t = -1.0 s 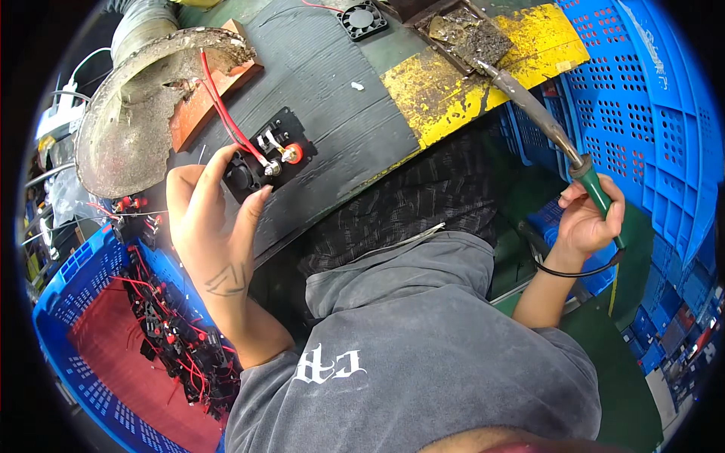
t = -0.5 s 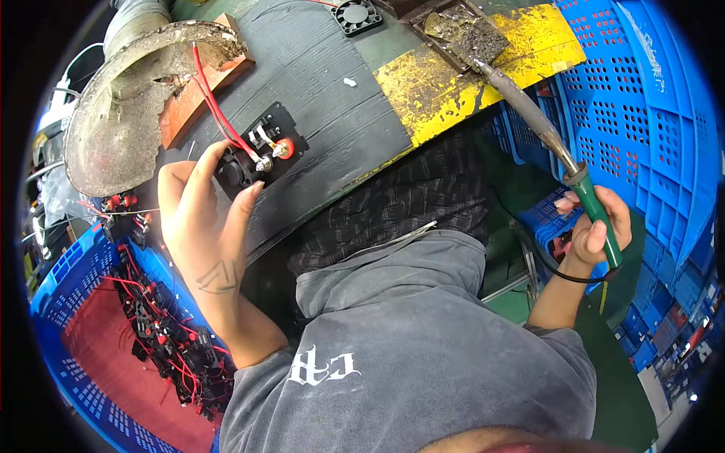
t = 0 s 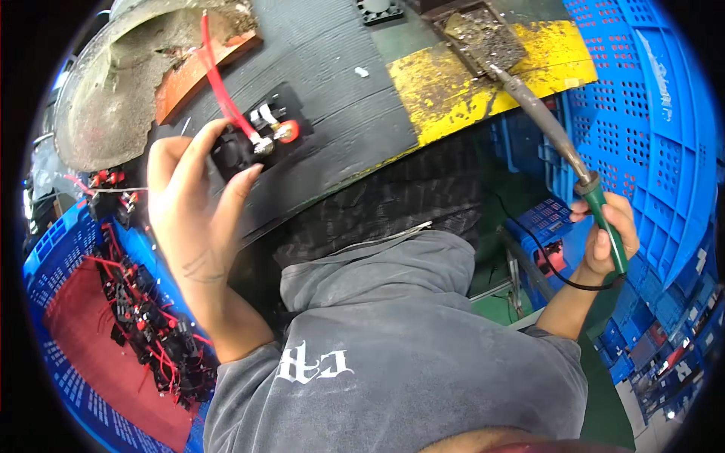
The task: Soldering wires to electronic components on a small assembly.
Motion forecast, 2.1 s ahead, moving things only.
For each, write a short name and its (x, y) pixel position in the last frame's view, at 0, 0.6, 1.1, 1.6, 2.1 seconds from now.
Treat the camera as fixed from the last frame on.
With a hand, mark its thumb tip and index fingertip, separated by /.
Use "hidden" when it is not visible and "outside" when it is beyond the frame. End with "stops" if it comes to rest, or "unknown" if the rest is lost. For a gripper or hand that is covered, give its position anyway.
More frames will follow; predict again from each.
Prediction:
green-handled soldering iron: (570, 156) (557, 165) (551, 163) (554, 158) (593, 159)
left hand: (251, 174)/(221, 124) (238, 169)/(213, 121) (245, 174)/(215, 130) (245, 171)/(218, 127) (242, 184)/(212, 138)
right hand: (601, 235)/(607, 203) (572, 228)/(575, 221) (568, 213)/(560, 209) (572, 207)/(562, 205) (581, 232)/(585, 221)

